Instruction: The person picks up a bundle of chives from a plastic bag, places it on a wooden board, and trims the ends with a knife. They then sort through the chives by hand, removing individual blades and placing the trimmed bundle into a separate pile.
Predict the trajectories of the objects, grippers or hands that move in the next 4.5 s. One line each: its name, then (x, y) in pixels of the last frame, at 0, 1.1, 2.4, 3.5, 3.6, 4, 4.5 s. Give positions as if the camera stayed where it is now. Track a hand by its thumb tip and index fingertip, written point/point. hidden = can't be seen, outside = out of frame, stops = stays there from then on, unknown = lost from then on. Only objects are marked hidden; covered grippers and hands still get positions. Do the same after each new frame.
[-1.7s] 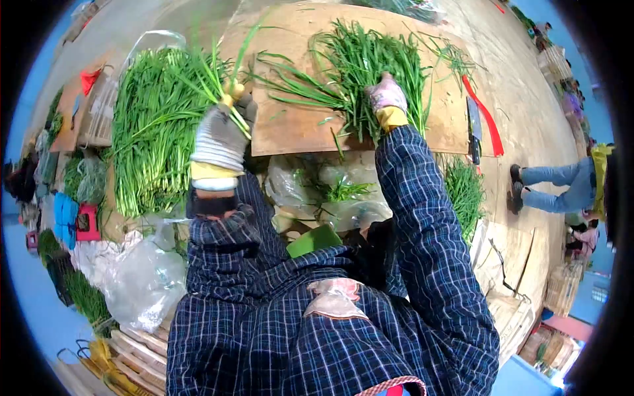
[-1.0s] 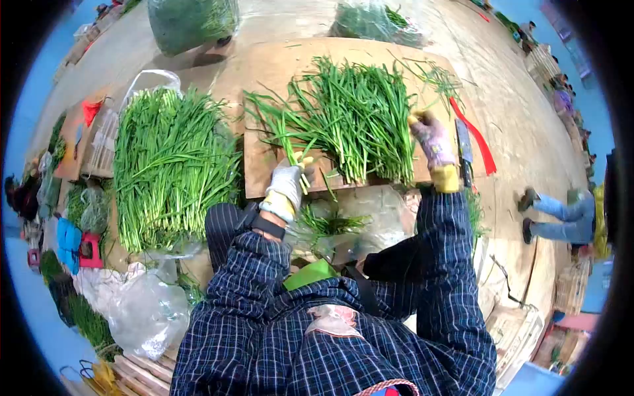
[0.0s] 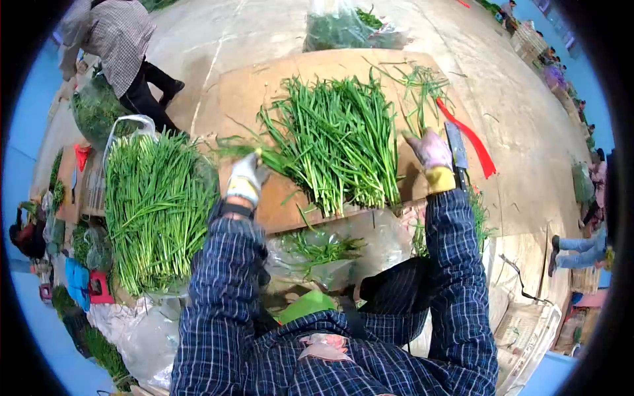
large bundle of chives: (337, 144) (337, 144) (303, 122) (219, 162) (219, 170) (192, 208) (209, 221)
left hand: (263, 154)/(260, 149) (289, 122)/(285, 128) (306, 131)/(307, 90) (161, 90)/(163, 96) (163, 98)/(168, 105) (115, 167)/(133, 156) (107, 205)/(122, 185)
right hand: (405, 135)/(422, 136) (429, 135)/(434, 134) (302, 146)/(299, 87) (318, 234)/(322, 188) (310, 220)/(302, 194) (344, 269)/(340, 256) (304, 192)/(310, 192)

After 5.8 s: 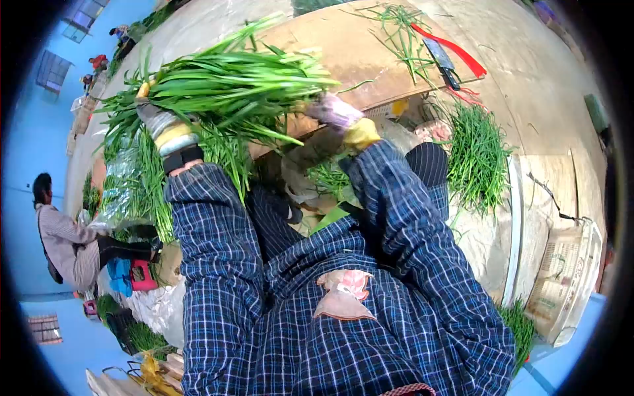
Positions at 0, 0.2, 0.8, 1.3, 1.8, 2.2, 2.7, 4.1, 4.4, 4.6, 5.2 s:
large bundle of chives: (218, 89) (218, 88) (209, 95) (208, 86) (218, 79) (225, 76) (220, 73) (224, 57) (225, 58) (229, 61) (212, 105)
left hand: (141, 86)/(151, 75) (146, 77)/(160, 67) (141, 84)/(156, 73) (136, 81)/(151, 68) (144, 67)/(160, 55) (148, 65)/(160, 56) (138, 66)/(149, 57) (130, 55)/(139, 46) (131, 54)/(140, 46) (135, 58)/(144, 50) (130, 112)/(123, 80)
right hand: (313, 112)/(305, 101) (319, 112)/(313, 106) (350, 156)/(359, 140) (329, 110)/(329, 110) (317, 124)/(316, 122) (295, 137)/(293, 123) (307, 119)/(312, 103) (318, 117)/(324, 114) (331, 133)/(335, 114) (359, 93)/(352, 90) (370, 112)/(362, 103)

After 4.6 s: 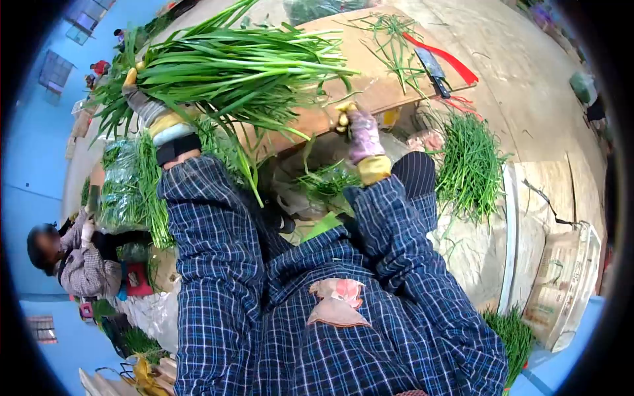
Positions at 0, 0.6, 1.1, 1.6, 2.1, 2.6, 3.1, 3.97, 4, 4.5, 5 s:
large bundle of chives: (220, 74) (202, 118) (202, 134) (215, 139) (206, 141) (199, 136) (205, 128) (211, 156) (212, 156) (220, 148) (195, 138)
left hand: (132, 70)/(140, 62) (126, 123)/(120, 93) (132, 135)/(128, 105) (134, 147)/(127, 114) (132, 151)/(125, 117) (127, 146)/(121, 112) (128, 129)/(121, 108) (110, 158)/(99, 156) (111, 158)/(99, 157) (112, 147)/(104, 135) (110, 151)/(106, 121)
right hand: (346, 105)/(339, 102) (356, 123)/(348, 114) (350, 121)/(347, 113) (302, 99)/(297, 90) (333, 141)/(345, 116) (349, 138)/(355, 130) (340, 103)/(339, 101) (343, 122)/(341, 115) (342, 123)/(339, 115) (313, 122)/(312, 113) (357, 138)/(357, 139)

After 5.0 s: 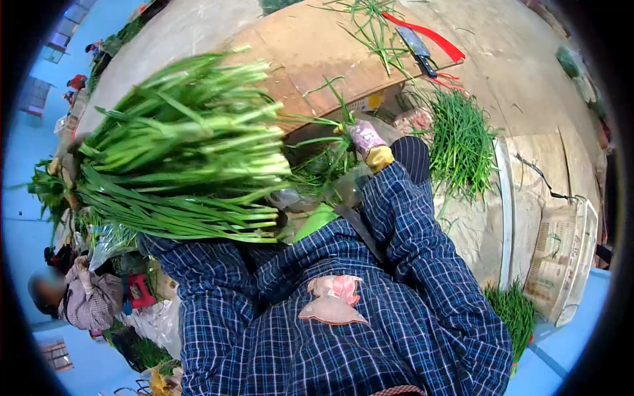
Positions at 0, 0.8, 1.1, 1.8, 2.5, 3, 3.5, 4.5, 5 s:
large bundle of chives: (163, 158) (233, 132) (179, 152) (227, 148) (231, 134) (206, 158) (212, 155) (210, 154) (156, 180)
few loose chive stalks: hidden hidden hidden hidden hidden hidden (216, 81) (295, 31) (375, 48)
left hand: (81, 189)/(69, 161) (179, 109)/(198, 92) (117, 164)/(132, 136) (182, 134)/(195, 124) (199, 110)/(215, 101) (154, 147)/(155, 116) (178, 135)/(206, 106) (147, 147)/(146, 124) (89, 218)/(77, 198)
right hand: (341, 126)/(341, 127) (322, 130)/(320, 113) (343, 138)/(346, 132) (339, 63)/(338, 60) (271, 103)/(267, 89) (325, 115)/(323, 98) (253, 100)/(250, 109) (355, 49)/(360, 40) (401, 81)/(402, 77)

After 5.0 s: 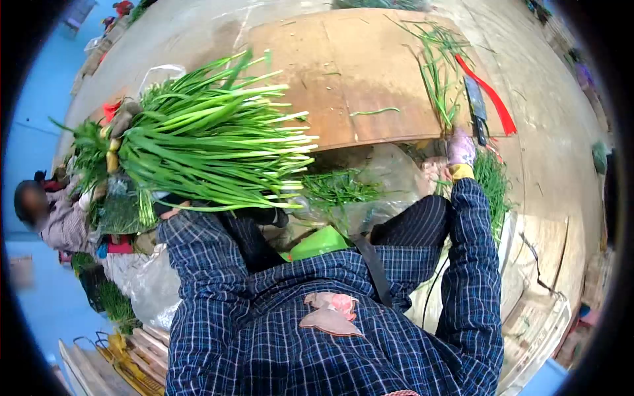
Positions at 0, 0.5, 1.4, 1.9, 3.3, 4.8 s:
large bundle of chives: (193, 144) (203, 153) (239, 95) (237, 77) (251, 89) (245, 79)
few loose chive stalks: (438, 91) (408, 94) stops
left hand: (104, 158)/(99, 132) (98, 155)/(86, 152) (140, 50)/(162, 32) (163, 58)/(182, 49) (167, 63)/(190, 52) (156, 57)/(180, 44)
right hand: (450, 132)/(452, 129) (373, 139)/(378, 103) (324, 152)/(325, 122) (333, 109)/(329, 97) (368, 95)/(364, 86) (360, 135)/(369, 118)

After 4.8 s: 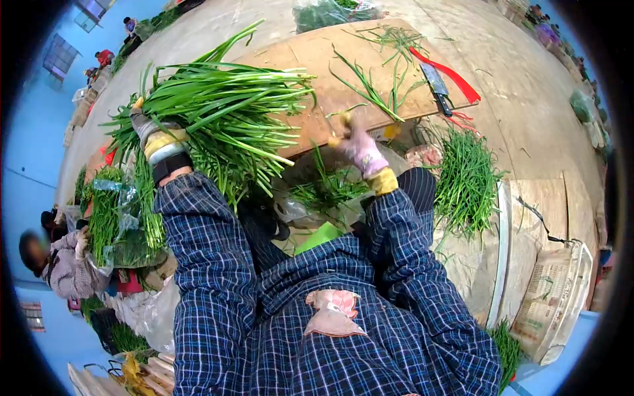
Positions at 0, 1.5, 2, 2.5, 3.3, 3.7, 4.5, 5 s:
large bundle of chives: (216, 107) (229, 120) (195, 125) (175, 109) (211, 105) (201, 109) (189, 106) (208, 106)
left hand: (137, 98)/(156, 85) (166, 90)/(182, 83) (136, 103)/(147, 94) (108, 100)/(119, 89) (144, 76)/(159, 69) (132, 88)/(147, 78) (127, 81)/(140, 71) (130, 89)/(142, 77)
right hand: (328, 136)/(334, 120) (349, 151)/(347, 148) (380, 159)/(384, 158) (314, 127)/(325, 110) (303, 142)/(294, 120) (342, 157)/(339, 144) (283, 139)/(281, 137) (324, 160)/(318, 171)

